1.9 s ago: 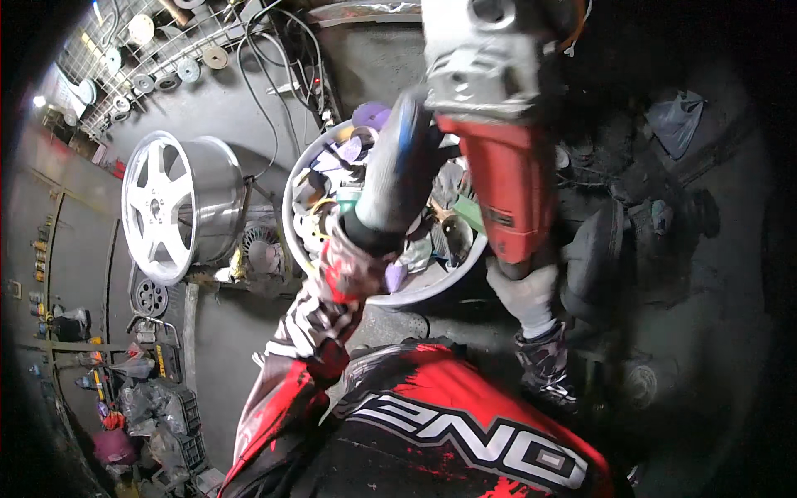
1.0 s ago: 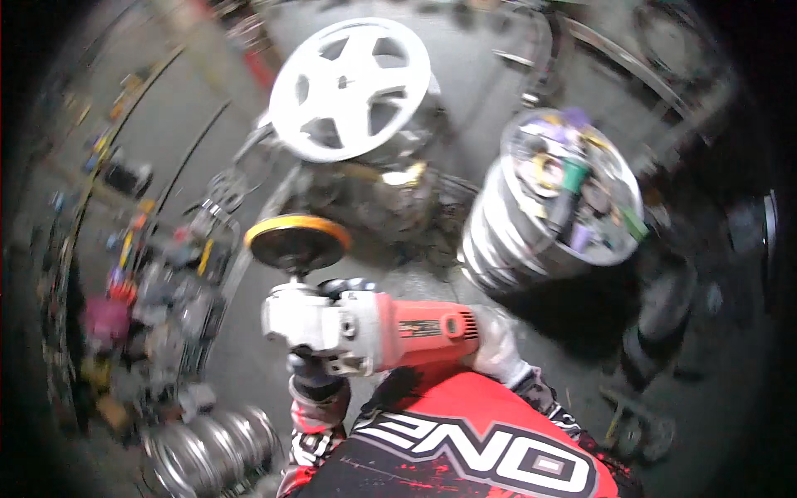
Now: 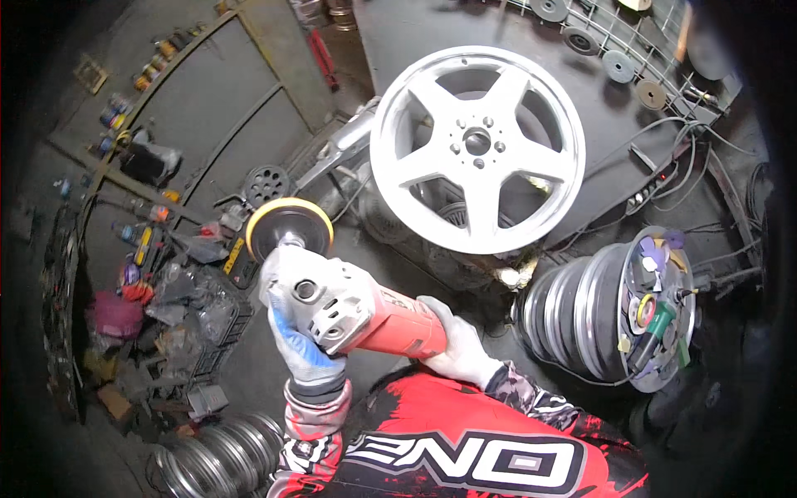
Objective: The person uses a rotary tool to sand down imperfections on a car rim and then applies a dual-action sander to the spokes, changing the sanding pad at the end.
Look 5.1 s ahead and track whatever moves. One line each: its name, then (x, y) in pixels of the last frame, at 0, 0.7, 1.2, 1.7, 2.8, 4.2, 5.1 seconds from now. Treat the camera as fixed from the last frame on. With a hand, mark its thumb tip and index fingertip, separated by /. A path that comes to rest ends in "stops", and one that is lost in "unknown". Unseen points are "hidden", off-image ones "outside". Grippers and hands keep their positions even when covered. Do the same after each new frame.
red rotary polisher: (349, 309) (497, 237) (630, 337) (721, 270) (647, 339) (663, 313) (619, 322)
silver five-spoke car rim: (477, 147) (477, 147) (482, 155) (480, 158) (482, 148) (495, 139) (483, 171)
left hand: (273, 294)/(292, 260) (431, 160)/(465, 166) (445, 188)/(439, 163) (395, 130)/(384, 129) (400, 115)/(395, 117) (448, 87)/(443, 78) (444, 133)/(428, 148)
right hand: (419, 347)/(425, 297) (425, 301)/(471, 269) (482, 303)/(526, 304) (596, 258)/(629, 249) (541, 292)/(583, 303) (572, 311)/(590, 303) (522, 304)/(561, 304)

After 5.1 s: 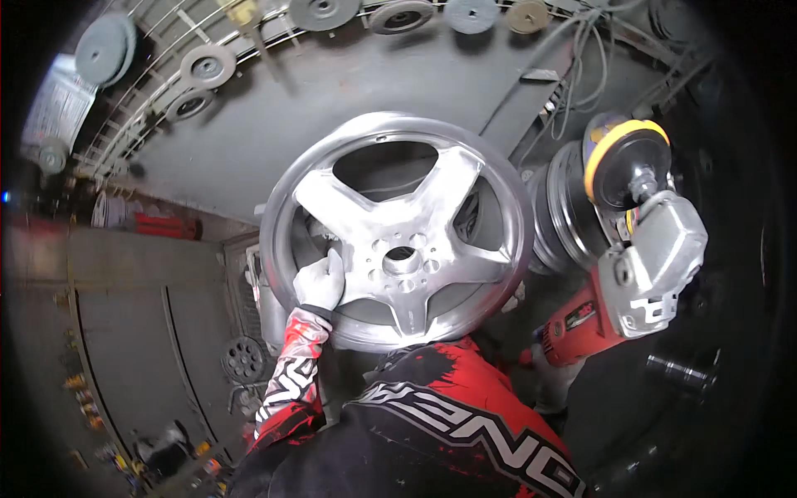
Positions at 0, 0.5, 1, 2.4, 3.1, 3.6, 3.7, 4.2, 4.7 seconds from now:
red rotary polisher: (619, 296) (578, 284) (466, 313) (492, 296) (497, 304) (511, 308) (520, 310) (510, 308) (526, 324)
silver five-spoke car rim: (398, 243) (391, 233) (383, 222) stops
left hand: (334, 246)/(334, 266) (364, 251)/(356, 245) (447, 356)/(464, 273) (490, 230)/(499, 213) (500, 232)/(502, 214) (505, 361)/(517, 266) (479, 387)/(448, 252) (446, 315)/(443, 268) (472, 311)/(490, 265)
right hand: (533, 343)/(563, 317) (513, 341)/(534, 312) (471, 347)/(490, 300) (504, 361)/(522, 318) (506, 366)/(526, 323) (510, 331)/(533, 280) (519, 324)/(547, 276) (549, 318)/(578, 287) (550, 360)/(586, 314)

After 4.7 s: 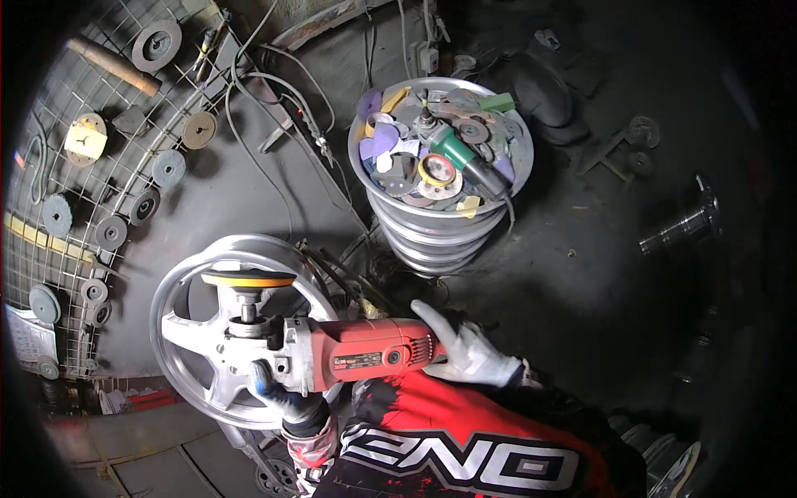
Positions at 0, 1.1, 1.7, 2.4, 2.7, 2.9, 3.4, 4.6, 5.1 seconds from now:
red rotary polisher: (326, 352) (368, 454) (357, 461) (366, 469) (373, 460) (374, 459) (376, 456) (356, 460) (359, 455)
round perforated sanding disc: hidden (305, 426) (292, 451) (293, 461) (301, 462) (300, 463) (300, 459) (264, 468) (271, 463)
left hand: (246, 366)/(254, 325) (292, 455)/(287, 430) (288, 461)/(287, 422) (281, 469)/(283, 417) (293, 463)/(295, 413) (290, 461)/(295, 411) (288, 452)/(286, 416) (281, 451)/(284, 421) (287, 447)/(294, 415)
right hand: (426, 362)/(420, 299) (388, 467)/(351, 428) (334, 492)/(278, 460) (291, 465)/(251, 455) (267, 470)/(238, 468) (260, 473)/(238, 469) (250, 473)/(238, 467) (306, 487)/(288, 486) (306, 477)/(296, 479)

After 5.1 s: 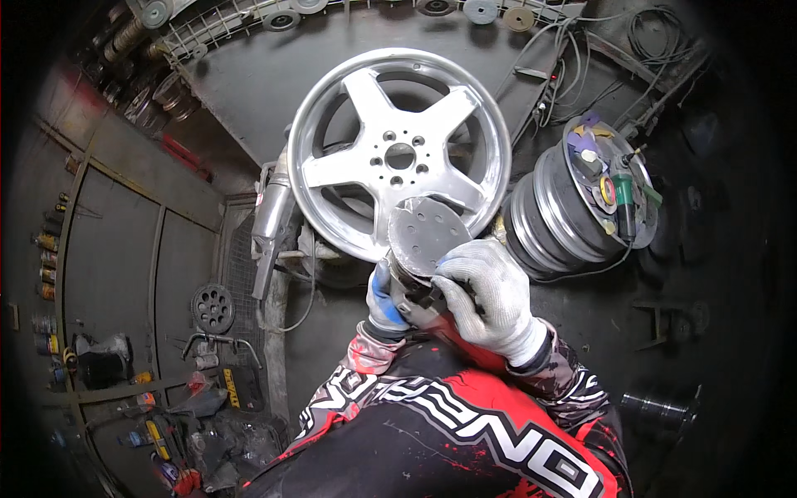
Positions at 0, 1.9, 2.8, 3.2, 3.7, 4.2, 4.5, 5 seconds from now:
red rotary polisher: (438, 319) (438, 314) (518, 296) (650, 301) (672, 246) (653, 197) stops
round perforated sanding disc: (430, 237) (517, 231) (555, 363) (627, 376) (657, 309) (655, 249) stops
left hand: (373, 260)/(412, 238) (350, 279)/(371, 256) (450, 232)/(458, 216) (631, 239)/(639, 239) (653, 197)/(653, 195) (619, 159)/(614, 158) (614, 164)/(609, 164) (618, 160)/(612, 155)
right hand: (443, 281)/(447, 271) (550, 226)/(540, 202) (564, 358)/(555, 358) (636, 366)/(629, 369) (668, 308)/(666, 315) (664, 246)/(663, 253) (661, 246)/(661, 253) (657, 246)/(656, 252)

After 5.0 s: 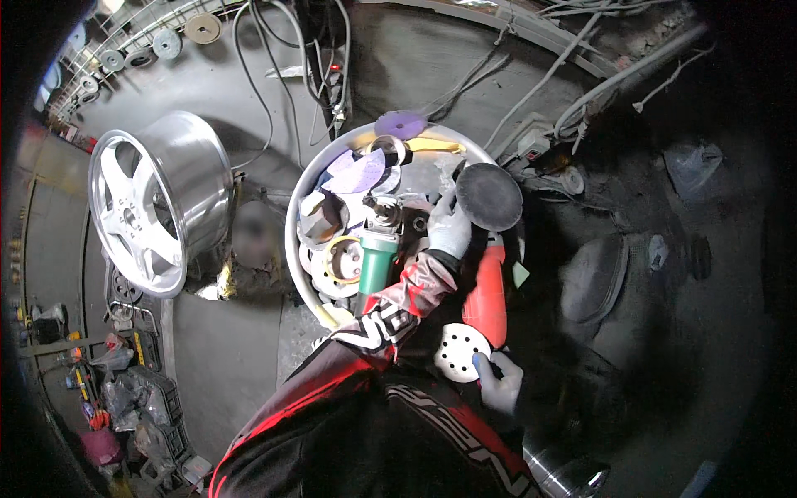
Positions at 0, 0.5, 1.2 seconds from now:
round perforated sanding disc: (462, 352) (452, 352) (554, 379)
left hand: (462, 191)/(460, 181) (446, 248)/(443, 224) (544, 380)/(542, 364)
right hand: (478, 355)/(477, 359) (469, 351)/(471, 358) (572, 384)/(564, 385)

